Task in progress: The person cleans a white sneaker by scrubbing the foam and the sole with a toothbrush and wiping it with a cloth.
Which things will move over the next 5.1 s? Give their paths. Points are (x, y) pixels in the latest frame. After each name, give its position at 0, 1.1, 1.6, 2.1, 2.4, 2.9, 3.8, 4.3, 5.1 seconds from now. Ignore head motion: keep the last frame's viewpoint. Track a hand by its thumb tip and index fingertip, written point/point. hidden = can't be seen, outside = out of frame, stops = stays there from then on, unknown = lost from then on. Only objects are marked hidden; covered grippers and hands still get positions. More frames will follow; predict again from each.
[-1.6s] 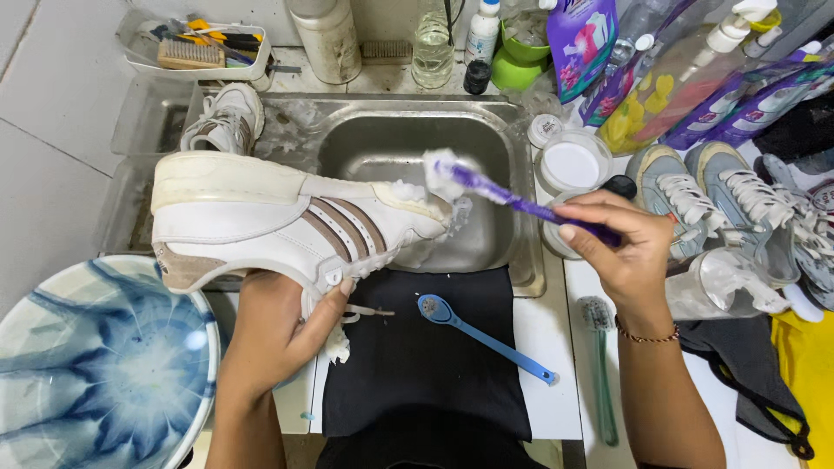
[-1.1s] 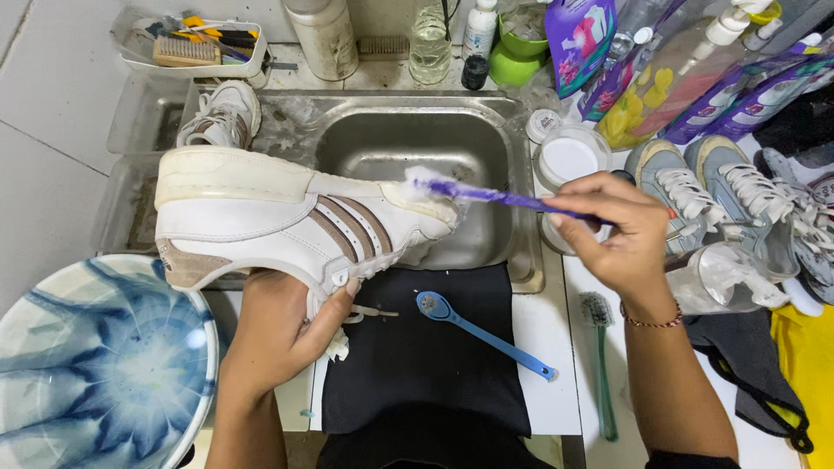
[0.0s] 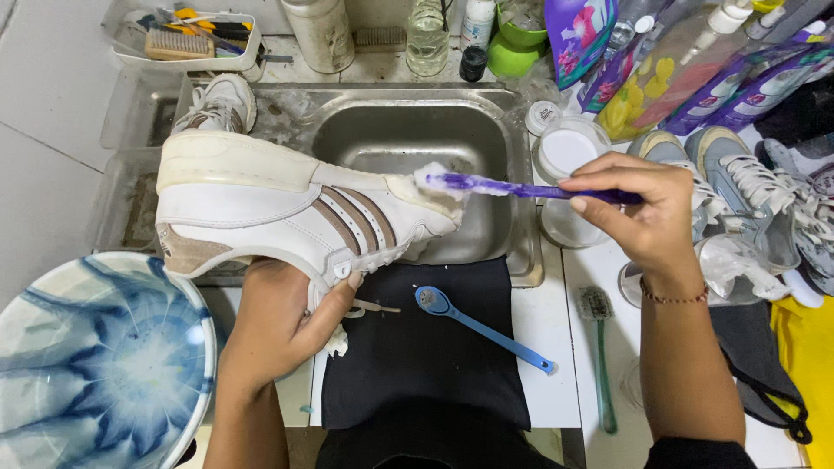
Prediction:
purple toothbrush: (529, 190) (548, 185) (554, 171) (543, 171) (533, 183) (523, 191) (546, 160) (538, 190) (552, 195)
left hand: (351, 280)/(351, 251) (350, 274)/(339, 272) (348, 278)/(342, 273) (354, 274)/(339, 279) (356, 276)/(353, 267) (361, 274)/(358, 259) (361, 275)/(360, 255) (349, 273)/(340, 268) (355, 276)/(335, 280)
right hand: (569, 199)/(564, 183) (594, 183)/(587, 176) (616, 172)/(610, 158) (595, 177)/(587, 170) (570, 196)/(570, 183) (559, 198)/(558, 186) (577, 157)/(573, 152) (590, 198)/(583, 200) (609, 195)/(597, 205)

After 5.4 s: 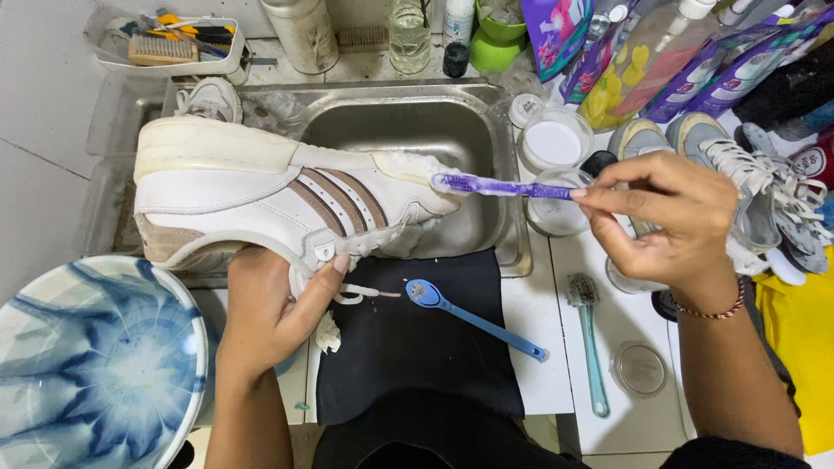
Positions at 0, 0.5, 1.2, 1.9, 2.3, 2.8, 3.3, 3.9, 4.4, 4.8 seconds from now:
white sneaker with brown stripes: (287, 195) (287, 198) (279, 203) (279, 200) (282, 196) (284, 195) (271, 209) (275, 236) (270, 106) (226, 106)
purple toothbrush: (537, 190) (535, 174) (517, 156) (524, 164) (526, 166) (542, 173) (552, 179) (547, 174) (508, 167) (460, 207)
left hand: (336, 261)/(329, 259) (335, 265)/(328, 262) (347, 269)/(344, 258) (345, 265)/(338, 274) (345, 264)/(336, 276) (343, 263)/(336, 270) (349, 273)/(342, 274) (362, 288)/(350, 269) (198, 155)/(210, 127) (118, 195)/(180, 122)
right hand: (584, 190)/(578, 197) (583, 185)/(584, 179) (562, 152)/(557, 157) (575, 159)/(565, 169) (581, 165)/(574, 170) (594, 170)/(590, 174) (604, 182)/(605, 179) (584, 191)/(591, 177) (531, 186)/(526, 175) (469, 211)/(470, 214)

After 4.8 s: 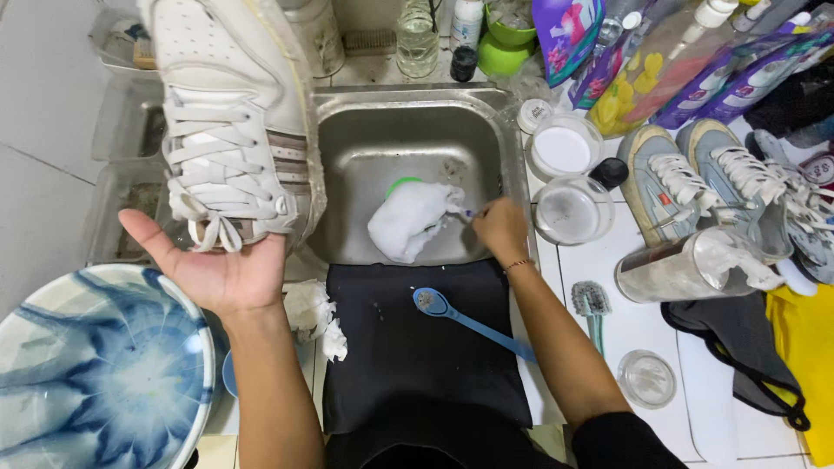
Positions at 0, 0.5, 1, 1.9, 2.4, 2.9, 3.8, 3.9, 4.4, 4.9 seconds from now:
white sneaker with brown stripes: (237, 120) (215, 146) (302, 198) (328, 167) (336, 172) (345, 170) (351, 177) stops
purple toothbrush: (467, 214) (496, 179) (496, 126) (463, 164) (431, 130) (490, 114) (475, 137) (476, 156) (485, 173) (489, 179)
left hand: (128, 212)/(191, 136) (156, 211)/(155, 155) (318, 252)/(331, 214) (328, 225)/(340, 199) (342, 226)/(342, 210) (346, 224)/(348, 216) (353, 235)/(364, 209) (348, 236)/(357, 213) (358, 231)/(358, 205) (361, 228)/(358, 208)
right hand: (476, 218)/(477, 221) (523, 199)/(519, 195) (528, 160)/(542, 132) (493, 184)/(495, 172) (462, 181)/(462, 153) (512, 170)/(520, 146) (510, 160)/(513, 150) (511, 170)/(514, 171) (525, 180)/(523, 189) (526, 186)/(527, 193)

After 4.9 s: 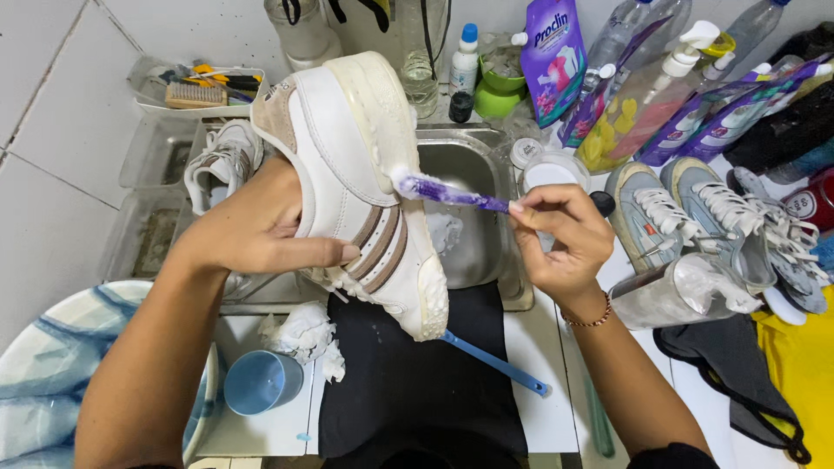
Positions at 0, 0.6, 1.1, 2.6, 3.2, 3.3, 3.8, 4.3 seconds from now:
white sneaker with brown stripes: (357, 193) (367, 195) (360, 192) (271, 111) (310, 154) (317, 169) (282, 185) (341, 191)
purple toothbrush: (477, 201) (482, 187) (477, 201) (452, 257) (450, 200) (418, 188) (402, 237) (399, 170)
left hand: (362, 237)/(359, 221) (370, 255)/(362, 235) (355, 253)/(358, 234) (264, 103)/(230, 68) (181, 82)/(252, 85) (185, 94)/(266, 93) (173, 119)/(259, 134) (238, 173)/(296, 176)
right hand: (509, 207)/(510, 213) (520, 200)/(521, 205) (515, 206)/(516, 214) (462, 259)/(471, 265) (472, 230)/(471, 212) (448, 220)/(444, 203) (436, 292)/(428, 283) (430, 247)/(427, 226)

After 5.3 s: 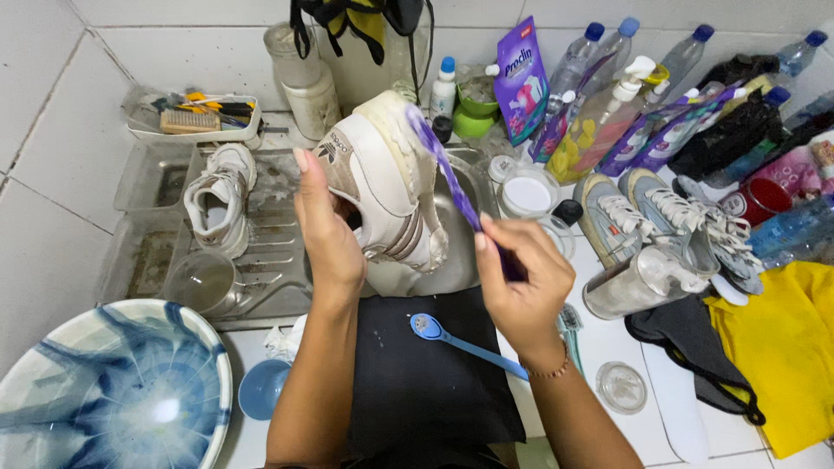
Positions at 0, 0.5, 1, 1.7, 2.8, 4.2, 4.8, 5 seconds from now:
white sneaker with brown stripes: (380, 180) (389, 183) (383, 184) (358, 178) (342, 191) (361, 190) (356, 200) (353, 195)
purple toothbrush: (459, 195) (458, 218) (463, 215) (479, 210) (442, 256) (435, 231) (433, 237) (424, 246)
left hand: (300, 149)/(346, 130) (303, 144)/(348, 129) (301, 135)/(346, 126) (282, 136)/(300, 147) (257, 140)/(316, 137) (322, 160)/(337, 169) (319, 165)/(334, 172) (311, 169)/(328, 170)
right hand: (478, 232)/(478, 221) (482, 251)/(479, 244) (481, 244)/(480, 241) (503, 260)/(500, 251) (455, 258)/(456, 256) (463, 266)/(462, 261) (461, 269)/(457, 262) (452, 283)/(449, 277)

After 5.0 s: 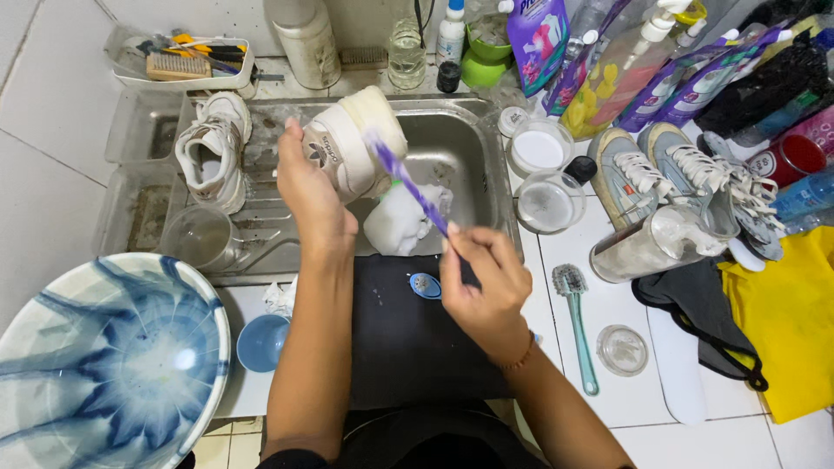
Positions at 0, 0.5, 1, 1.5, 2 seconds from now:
white sneaker with brown stripes: (347, 143) (339, 148) (308, 152) (293, 145) (317, 150)
purple toothbrush: (421, 199) (442, 215) (444, 221) (455, 224) (444, 231)
left hand: (298, 111)/(320, 116) (279, 119)/(298, 125) (242, 133)/(251, 126) (238, 127)/(250, 126) (267, 139)/(279, 140)
right hand: (449, 240)/(446, 233) (463, 247)/(460, 238) (456, 221)/(460, 221) (467, 223)/(469, 229) (459, 228)/(462, 233)

